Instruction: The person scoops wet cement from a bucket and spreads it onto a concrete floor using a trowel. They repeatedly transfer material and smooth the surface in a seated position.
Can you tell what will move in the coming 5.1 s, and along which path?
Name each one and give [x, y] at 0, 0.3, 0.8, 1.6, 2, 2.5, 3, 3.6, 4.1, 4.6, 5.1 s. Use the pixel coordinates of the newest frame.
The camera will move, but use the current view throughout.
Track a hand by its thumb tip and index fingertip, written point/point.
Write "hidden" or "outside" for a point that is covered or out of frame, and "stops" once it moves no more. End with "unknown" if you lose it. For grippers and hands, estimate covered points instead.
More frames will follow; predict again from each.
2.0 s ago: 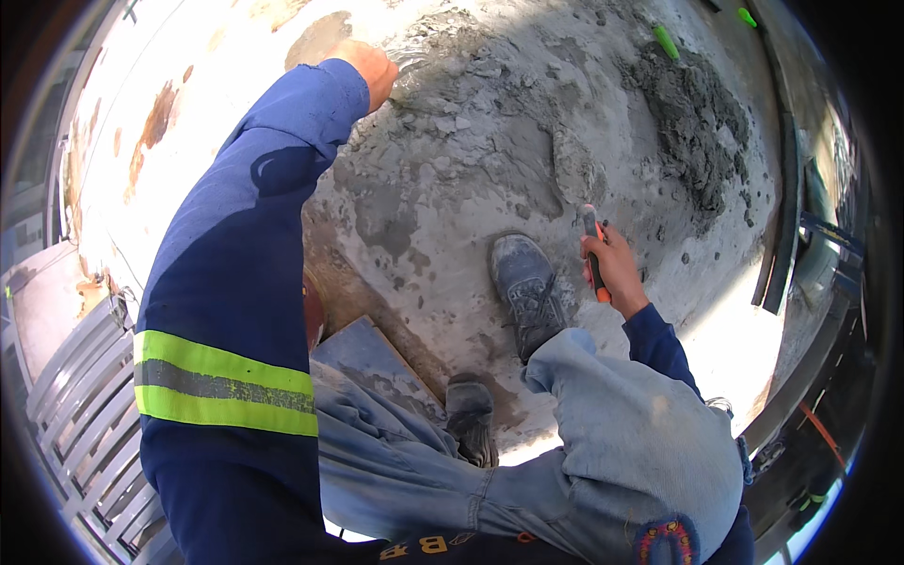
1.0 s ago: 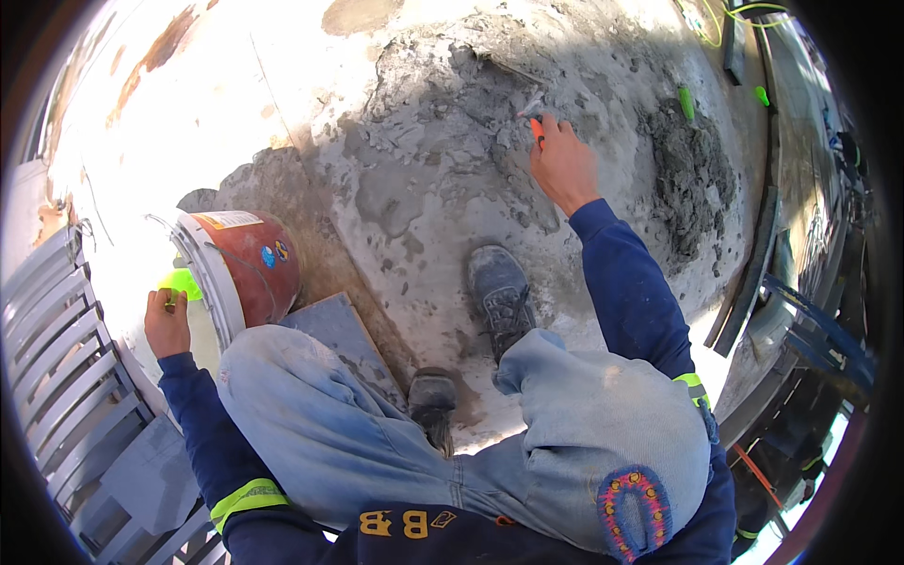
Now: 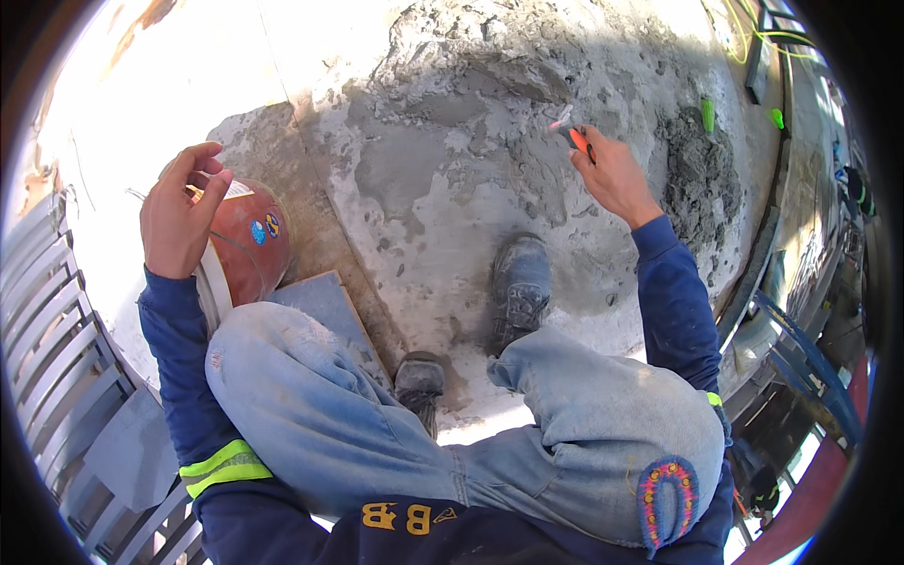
trowel with orange and black handle: [562, 121] [562, 241] [536, 154] [550, 136] [644, 161] [590, 58] [601, 117] [610, 225] [546, 129] [625, 76] [582, 67]
left hand: [221, 174]/[215, 149] [223, 177]/[216, 153] [226, 178]/[221, 156] [226, 178]/[217, 158] [213, 177]/[208, 160] [215, 181]/[206, 158] [229, 183]/[218, 163] [216, 185]/[207, 171] [219, 180]/[210, 167] [229, 175]/[219, 160] [234, 176]/[219, 163]
right hand: [573, 157]/[582, 148] [568, 250]/[561, 258] [540, 176]/[540, 184] [571, 141]/[570, 160] [651, 169]/[645, 179] [600, 80]/[610, 81] [605, 148]/[611, 134] [609, 239]/[607, 255] [542, 147]/[540, 157] [592, 109]/[609, 103] [597, 81]/[599, 102]

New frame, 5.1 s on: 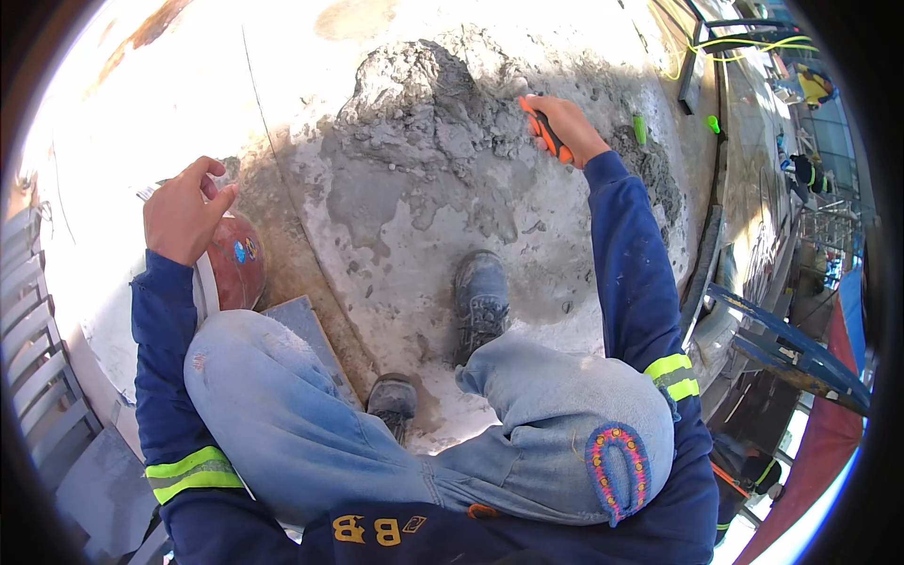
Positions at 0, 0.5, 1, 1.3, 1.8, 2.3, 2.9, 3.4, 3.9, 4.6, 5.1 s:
trowel with orange and black handle: [521, 96] [564, 221] [519, 109] [513, 138] [507, 179] [553, 274] [557, 135] [533, 110] [499, 152] [516, 128] [559, 111]
left hand: [227, 188]/[213, 176] [204, 187]/[196, 180] [219, 194]/[209, 180] [224, 192]/[212, 182] [222, 196]/[208, 186] [208, 194]/[198, 188] [228, 198]/[218, 186] [233, 193]/[220, 182] [222, 195]/[209, 185] [210, 189]/[201, 188] [225, 197]/[213, 186]
right hand: [534, 106]/[537, 125] [560, 228]/[559, 240] [521, 135]/[529, 128] [524, 168]/[528, 155] [504, 185]/[517, 210] [549, 280]/[550, 288] [555, 156]/[554, 169] [538, 137]/[554, 124] [502, 159]/[500, 176] [514, 145]/[520, 151] [558, 134]/[555, 138]

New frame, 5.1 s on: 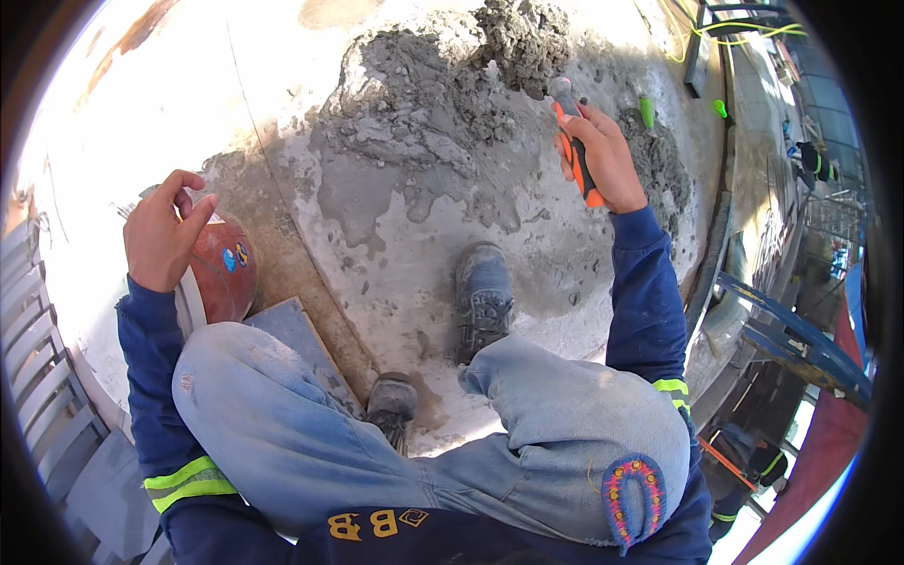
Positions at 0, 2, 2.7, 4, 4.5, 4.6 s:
trowel with orange and black handle: [561, 92] [480, 165] [526, 117] [485, 185] stops
bright green plastic scoop cup: hidden hidden [130, 281] hidden [84, 255] [145, 192]
left hand: [204, 199]/[193, 189] [190, 189]/[181, 187] [198, 188]/[188, 183] [157, 288]/[157, 276] [62, 263]/[51, 244] [123, 187]/[115, 162]
right hand: [561, 117]/[558, 121] [482, 190]/[485, 202] [521, 147]/[541, 133] [483, 196]/[486, 210] stops

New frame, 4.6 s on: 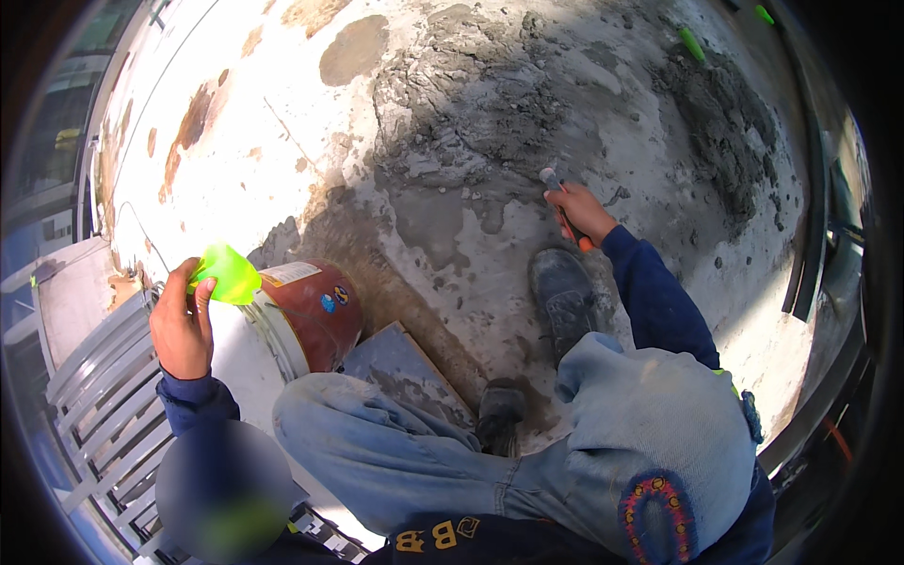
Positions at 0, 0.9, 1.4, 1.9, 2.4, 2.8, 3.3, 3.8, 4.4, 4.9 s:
trowel with orange and black handle: [549, 178] [513, 141] [503, 105] [525, 136] [627, 63] [513, 30] [546, 70] [618, 156] [532, 98] [548, 67]
bright green plastic scoop cup: [226, 275] [196, 272] [258, 365] [250, 357] [237, 343] stops
left hand: [206, 279]/[194, 263] [177, 279]/[163, 264] [253, 369]/[241, 368] [275, 310]/[225, 279] [274, 319]/[229, 287] [276, 321]/[229, 291] [277, 314]/[230, 295] [275, 322]/[232, 303] [272, 315]/[230, 295] [275, 304]/[231, 285]
right hand: [549, 194]/[557, 207] [517, 163]/[526, 168] [517, 142]/[523, 120] [539, 148]/[551, 168] [632, 72]/[639, 85] [523, 36]/[537, 36] [567, 94]/[566, 80] [628, 167]/[637, 178] [543, 119]/[553, 113] [575, 95]/[564, 69]

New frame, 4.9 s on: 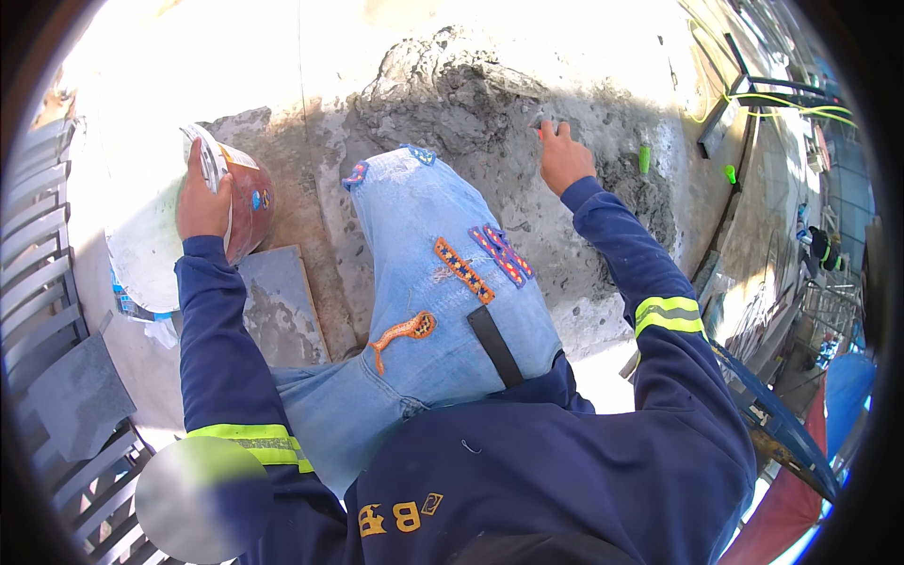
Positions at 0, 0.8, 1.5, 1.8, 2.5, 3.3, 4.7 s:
trowel with orange and black handle: [540, 121] [478, 113] [557, 104] [515, 79] [551, 106] [543, 181] [524, 97]
left hand: [222, 176]/[196, 136] [216, 190]/[192, 149] [513, 436]/[490, 426] [517, 472]/[504, 449] [416, 338]/[415, 272] [408, 390]/[409, 319] [388, 348]/[393, 282]
right hand: [544, 150]/[549, 130] [490, 123]/[487, 126] [551, 122]/[560, 126] [521, 91]/[528, 92] [560, 107]/[559, 130] [548, 192]/[557, 210] [514, 104]/[521, 119]

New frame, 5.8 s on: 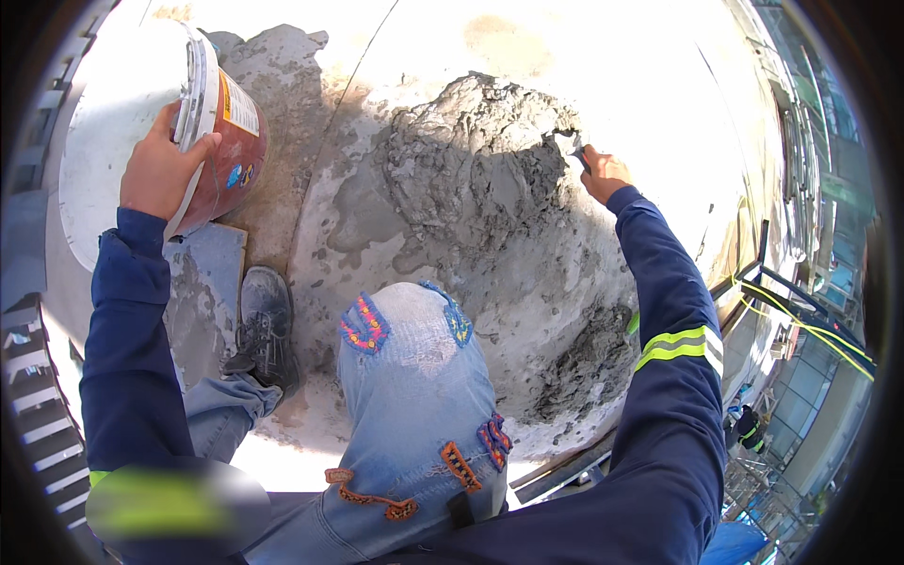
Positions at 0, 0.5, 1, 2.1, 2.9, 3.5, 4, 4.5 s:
trowel with orange and black handle: [573, 147] [594, 257] [545, 298] [576, 281] [580, 262] [542, 275] [536, 235] [526, 235]
left hand: [207, 133]/[180, 105] [203, 129]/[188, 110] [194, 130]/[176, 118] [209, 127]/[199, 102] [212, 114]/[214, 91] [189, 127]/[183, 104] [213, 122]/[205, 99] [227, 122]/[221, 105]
right hand: [585, 169]/[587, 154] [580, 286]/[594, 267] [550, 311]/[545, 326] [554, 316]/[574, 294] [546, 275]/[560, 281] [524, 293]/[527, 290] [526, 270]/[543, 255] [527, 248]/[520, 266]

